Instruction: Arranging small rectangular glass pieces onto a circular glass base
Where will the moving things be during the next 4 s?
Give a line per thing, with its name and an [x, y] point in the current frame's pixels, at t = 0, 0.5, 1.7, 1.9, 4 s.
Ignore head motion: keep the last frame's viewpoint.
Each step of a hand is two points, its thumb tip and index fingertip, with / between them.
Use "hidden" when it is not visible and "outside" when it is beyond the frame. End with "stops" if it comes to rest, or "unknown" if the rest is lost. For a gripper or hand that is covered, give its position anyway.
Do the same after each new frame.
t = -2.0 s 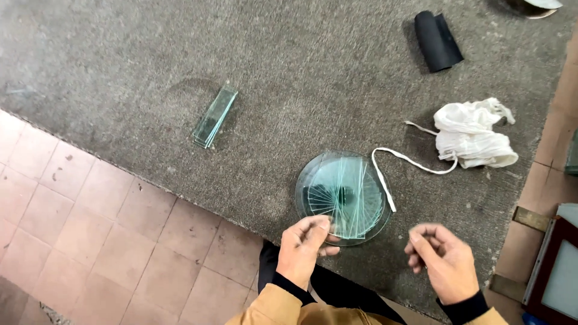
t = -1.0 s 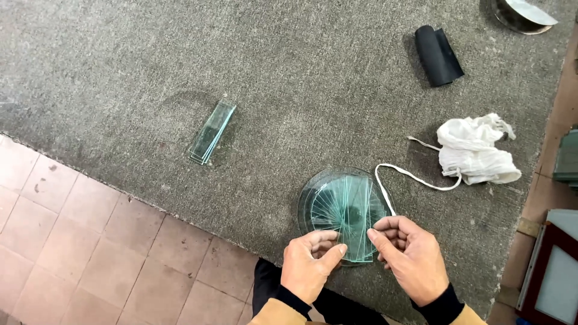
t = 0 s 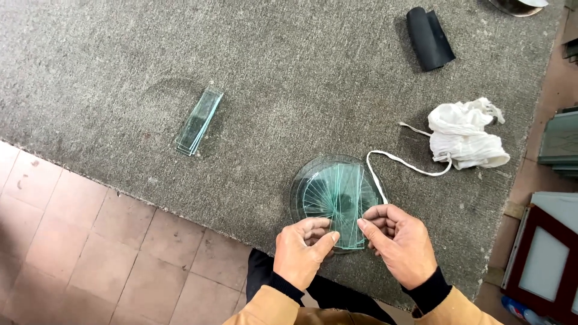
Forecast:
clear rectangular glass strip: [349, 206] [347, 205] [397, 202] [399, 201] [415, 207]
right hand: [359, 223]/[362, 222] [358, 228]/[359, 231] [407, 224]/[404, 231] [407, 224]/[405, 231] [358, 187]/[356, 168]

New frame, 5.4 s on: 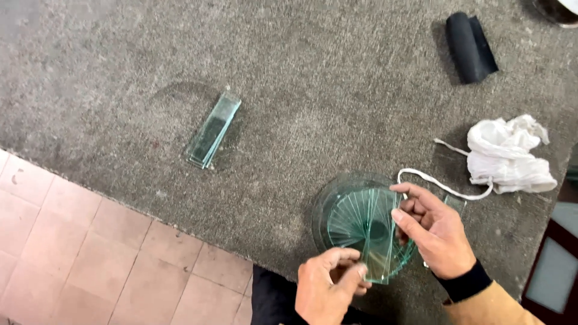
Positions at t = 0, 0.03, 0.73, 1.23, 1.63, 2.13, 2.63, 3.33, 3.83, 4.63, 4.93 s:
clear rectangular glass strip: [380, 236] [380, 235] [381, 238] [381, 239] [383, 238] [385, 237] [386, 237] [385, 238] [393, 243] stops
left hand: [363, 267]/[363, 259] [360, 265]/[363, 259] [353, 264]/[361, 263] [361, 268]/[364, 264] [369, 273]/[362, 263] [367, 271]/[360, 263] [367, 271]/[361, 263] [368, 271]/[361, 262] [319, 273]/[320, 267] [299, 200]/[301, 195] [335, 153]/[343, 150]
right hand: [395, 214]/[391, 191] [395, 214]/[392, 191] [394, 213]/[391, 190] [395, 214]/[392, 191] [394, 213]/[391, 191] [393, 213]/[390, 191] [392, 212]/[389, 192] [398, 214]/[395, 189] [435, 249]/[466, 241] [447, 290]/[465, 283] [391, 299]/[390, 293]

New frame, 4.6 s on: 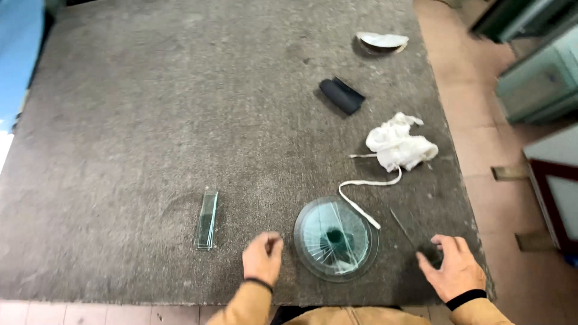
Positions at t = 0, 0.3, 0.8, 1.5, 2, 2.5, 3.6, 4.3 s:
clear rectangular glass strip: [411, 227] [411, 227] [411, 227] [411, 227] [411, 227] [411, 227] [411, 227] [415, 239]
clear rectangular glass strip: [336, 235] [336, 235] [336, 235] [321, 234] [321, 242] [318, 236] stops
round glass base with spiral stack of strips: [336, 239] [336, 239] [333, 241] [321, 239] stops
left hand: [279, 242]/[280, 238] [294, 198]/[299, 193] [313, 202]/[314, 202] [281, 227]/[280, 227] [276, 241]/[277, 239] [281, 244]/[278, 222] [288, 253]/[289, 220] [259, 233]/[261, 219]
right hand: [419, 258]/[430, 246] [385, 286]/[383, 283] [361, 269]/[360, 275] [361, 238]/[359, 240] [366, 230]/[364, 229] [364, 261]/[363, 252] [357, 264]/[354, 261] [411, 260]/[430, 262]

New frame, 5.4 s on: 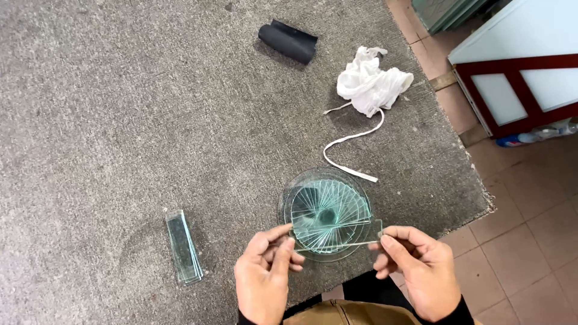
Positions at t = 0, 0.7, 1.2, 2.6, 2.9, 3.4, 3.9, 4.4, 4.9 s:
clear rectangular glass strip: [337, 236] [335, 219] [336, 215] [340, 226] [335, 223] [333, 218] [334, 219] [333, 218] [333, 211]
left hand: [291, 245]/[292, 226] [291, 223]/[294, 210] [294, 227]/[295, 218] [299, 234]/[296, 222] [295, 221]/[295, 209] [283, 218]/[292, 207] [287, 221]/[293, 211] stops
right hand: [384, 241]/[379, 236] [379, 224]/[375, 234] [382, 214]/[381, 224] [383, 226]/[380, 229] [377, 231]/[374, 236] [376, 226]/[375, 238] [376, 223]/[373, 233] [375, 223]/[373, 232] [378, 209]/[378, 220]

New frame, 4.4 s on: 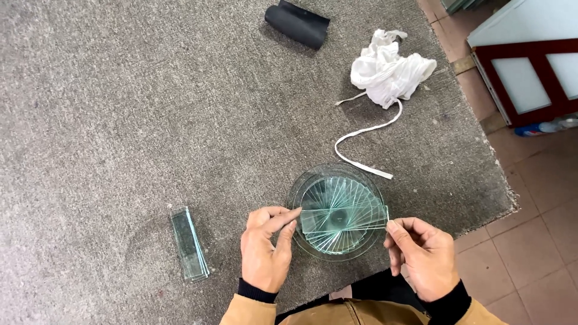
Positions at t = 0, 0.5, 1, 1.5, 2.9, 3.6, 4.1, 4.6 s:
clear rectangular glass strip: [344, 219] [345, 212] [346, 213] [346, 215] [343, 216] [346, 214] [422, 189] [429, 190]
left hand: [293, 223]/[301, 210] [297, 223]/[301, 215] [305, 231]/[303, 225] [306, 227]/[305, 222] [304, 230]/[305, 226] [307, 232]/[305, 226] [333, 240]/[318, 205] [325, 232]/[313, 208]
right hand: [389, 225]/[386, 234] [394, 211]/[393, 222] [388, 204]/[399, 210] [386, 194]/[385, 199] [383, 199]/[380, 196] [387, 196]/[383, 195] [454, 176]/[450, 177] [457, 184]/[454, 185]

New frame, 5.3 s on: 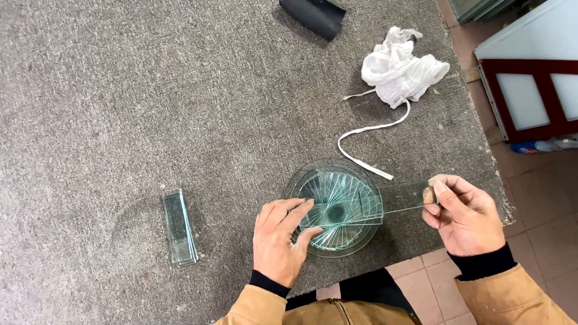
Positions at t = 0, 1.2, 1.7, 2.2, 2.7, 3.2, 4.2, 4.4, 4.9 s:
clear rectangular glass strip: [398, 198] [353, 232] [346, 209] stops
left hand: [321, 226]/[311, 202] [308, 241]/[309, 226] [307, 217]/[307, 206] [295, 222]/[300, 207] [293, 228]/[297, 210] [295, 233]/[298, 212] [298, 231]/[299, 210] [298, 232]/[299, 210] [284, 234]/[283, 212]
right hand: [436, 187]/[432, 186] [398, 208]/[390, 210] [393, 201]/[386, 193] [384, 200]/[379, 193] [382, 198]/[377, 193] [383, 198]/[377, 192] [385, 199]/[377, 193] [385, 198]/[377, 193] [401, 198]/[394, 189]

